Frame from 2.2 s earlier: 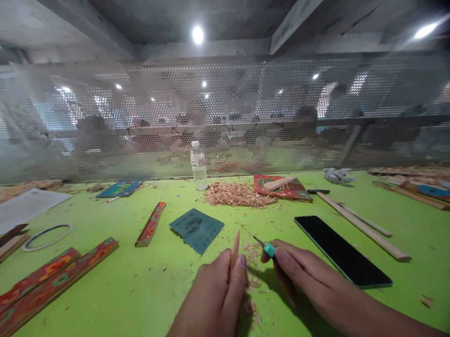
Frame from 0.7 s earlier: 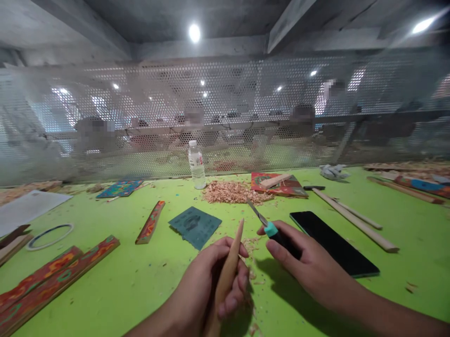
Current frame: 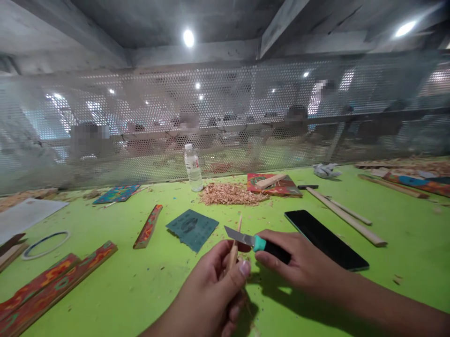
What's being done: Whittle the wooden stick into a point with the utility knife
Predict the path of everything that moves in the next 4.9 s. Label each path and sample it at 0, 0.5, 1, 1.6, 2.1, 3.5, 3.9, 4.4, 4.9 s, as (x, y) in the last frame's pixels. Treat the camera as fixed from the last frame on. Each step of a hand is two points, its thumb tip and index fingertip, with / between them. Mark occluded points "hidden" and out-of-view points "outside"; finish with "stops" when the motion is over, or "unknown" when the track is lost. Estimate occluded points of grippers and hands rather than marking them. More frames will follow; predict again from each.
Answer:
pointed wooden stick: (232, 262) (238, 258) (235, 258) (231, 271) (229, 257) (231, 276) (232, 275) (233, 260) (227, 256)
teal and black utility knife: (259, 244) (262, 270) (260, 268) (261, 264) (258, 267) (262, 266) (261, 263) (260, 270) (268, 243)
left hand: (255, 255)/(251, 250) (274, 283)/(249, 270) (258, 269)/(258, 276) (256, 257)/(260, 276) (265, 271)/(253, 271) (269, 270)/(259, 289) (270, 274)/(265, 266) (256, 268)/(256, 295) (245, 253)/(246, 256)
right hand: (252, 256)/(258, 262) (258, 288)/(265, 285) (256, 286)/(248, 260) (257, 281)/(246, 252) (258, 286)/(249, 267) (266, 281)/(252, 247) (258, 281)/(246, 256) (258, 286)/(244, 250) (263, 259)/(254, 236)

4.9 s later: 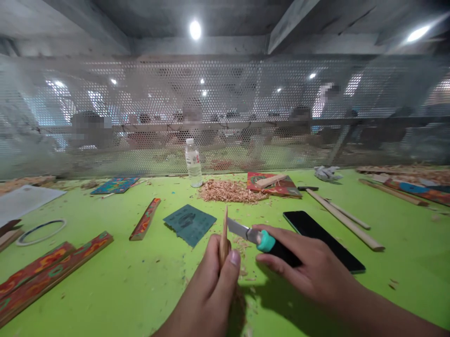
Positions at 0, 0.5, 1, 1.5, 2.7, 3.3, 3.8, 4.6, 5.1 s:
pointed wooden stick: (224, 252) (231, 252) (231, 252) (225, 269) (230, 250) (226, 265) (227, 262) (228, 273) (221, 259)
teal and black utility knife: (265, 242) (257, 267) (255, 266) (255, 262) (259, 263) (258, 258) (268, 245) (259, 263) (269, 240)
left hand: (242, 250)/(243, 253) (258, 269)/(249, 258) (256, 267)/(251, 282) (260, 262)/(250, 276) (258, 263)/(248, 273) (256, 252)/(249, 276) (258, 255)/(249, 277) (267, 267)/(260, 282) (250, 249)/(237, 276)
right hand: (260, 257)/(251, 233) (252, 287)/(238, 251) (252, 282)/(240, 246) (254, 274)/(243, 242) (256, 276)/(242, 243) (257, 273)/(244, 238) (266, 257)/(255, 222) (262, 275)/(244, 240) (263, 251)/(255, 220)

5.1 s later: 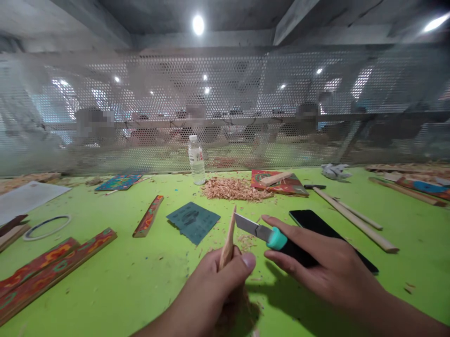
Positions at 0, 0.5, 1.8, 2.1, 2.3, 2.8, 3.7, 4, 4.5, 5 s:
pointed wooden stick: (226, 258) (232, 264) (234, 263) (235, 266) (233, 266) (237, 256) (229, 261) (230, 260) (232, 266) (232, 266)
teal and black utility knife: (276, 240) (273, 243) (273, 241) (272, 242) (270, 244) (264, 269) (266, 256) (274, 244) (267, 258) (269, 250)
left hand: (257, 249)/(242, 276) (266, 266)/(248, 281) (256, 254)/(253, 262) (254, 262)/(255, 257) (268, 265)/(256, 259) (276, 275)/(255, 231) (259, 245)/(239, 288) (260, 253)/(248, 281) (265, 256)/(241, 287) (275, 267)/(259, 267)
right hand: (270, 251)/(260, 219) (265, 256)/(253, 236) (271, 252)/(260, 223) (268, 250)/(257, 226) (265, 253)/(255, 231) (263, 285)/(247, 252) (266, 270)/(255, 230) (274, 259)/(262, 220) (268, 273)/(253, 234) (269, 264)/(254, 228)

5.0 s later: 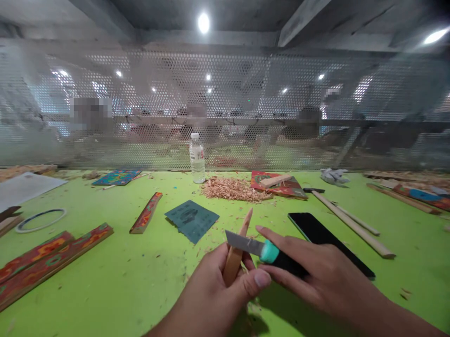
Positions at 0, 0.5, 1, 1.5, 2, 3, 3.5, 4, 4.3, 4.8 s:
pointed wooden stick: (231, 266) (229, 269) (228, 261) (229, 264) (228, 260) (234, 270) (230, 260) (233, 267) (234, 256) (232, 265)
teal and black utility knife: (269, 252) (262, 265) (263, 258) (263, 257) (263, 255) (264, 263) (277, 243) (266, 260) (264, 268) (266, 257)
left hand: (275, 269)/(257, 268) (263, 263)/(256, 280) (262, 253)/(242, 288) (263, 257)/(255, 270) (259, 246)/(243, 283) (266, 260)/(264, 275) (255, 251)/(254, 270) (261, 263)/(257, 260) (263, 271)/(260, 252) (255, 252)/(252, 278)
right hand: (268, 265)/(254, 229) (261, 280)/(246, 241) (263, 275)/(251, 236) (261, 270)/(248, 237) (262, 273)/(252, 233) (266, 281)/(247, 243) (274, 258)/(265, 221) (267, 279)/(248, 240) (267, 284)/(246, 242) (267, 271)/(252, 232)

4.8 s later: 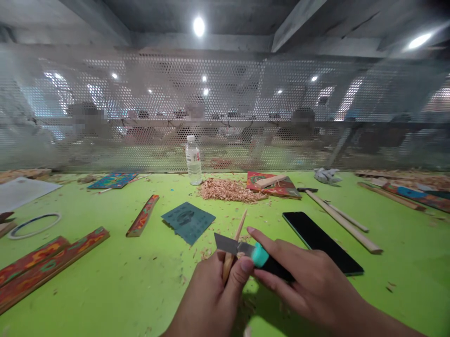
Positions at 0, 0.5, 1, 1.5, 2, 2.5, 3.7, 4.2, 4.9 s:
pointed wooden stick: (228, 265) (228, 264) (227, 270) (228, 260) (228, 263) (225, 265) (224, 254) (222, 256) (231, 254)
teal and black utility knife: (259, 256) (264, 252) (257, 265) (270, 243) (261, 256) (256, 262) (265, 234) (253, 246) (253, 270)
left hand: (249, 252)/(247, 277) (258, 265)/(250, 276) (253, 258)/(253, 287) (249, 251)/(246, 273) (258, 259)/(250, 256) (253, 257)/(253, 278) (251, 253)/(244, 259) (254, 253)/(251, 243) (261, 268)/(264, 265)
right hand: (261, 270)/(246, 232) (260, 264)/(247, 229) (260, 279)/(244, 240) (267, 257)/(256, 225) (255, 269)/(243, 245) (255, 276)/(242, 241) (264, 239)/(255, 254) (250, 255)/(240, 257) (247, 291)/(254, 293)

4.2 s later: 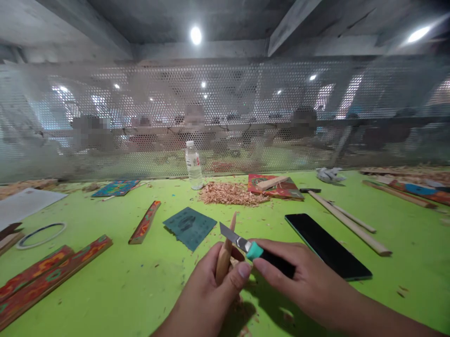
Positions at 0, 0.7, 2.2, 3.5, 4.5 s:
pointed wooden stick: (224, 261) (232, 260) (232, 257) (233, 260) (225, 269)
teal and black utility knife: (255, 251) (256, 276) (261, 269) (258, 274) (258, 261)
left hand: (254, 259)/(252, 248) (262, 274)/(266, 270) (257, 268)/(250, 292) (262, 275)/(261, 268) (253, 256)/(249, 285)
right hand: (252, 260)/(242, 263) (249, 298)/(258, 300) (257, 292)/(246, 276) (256, 295)/(246, 281) (262, 275)/(247, 246)

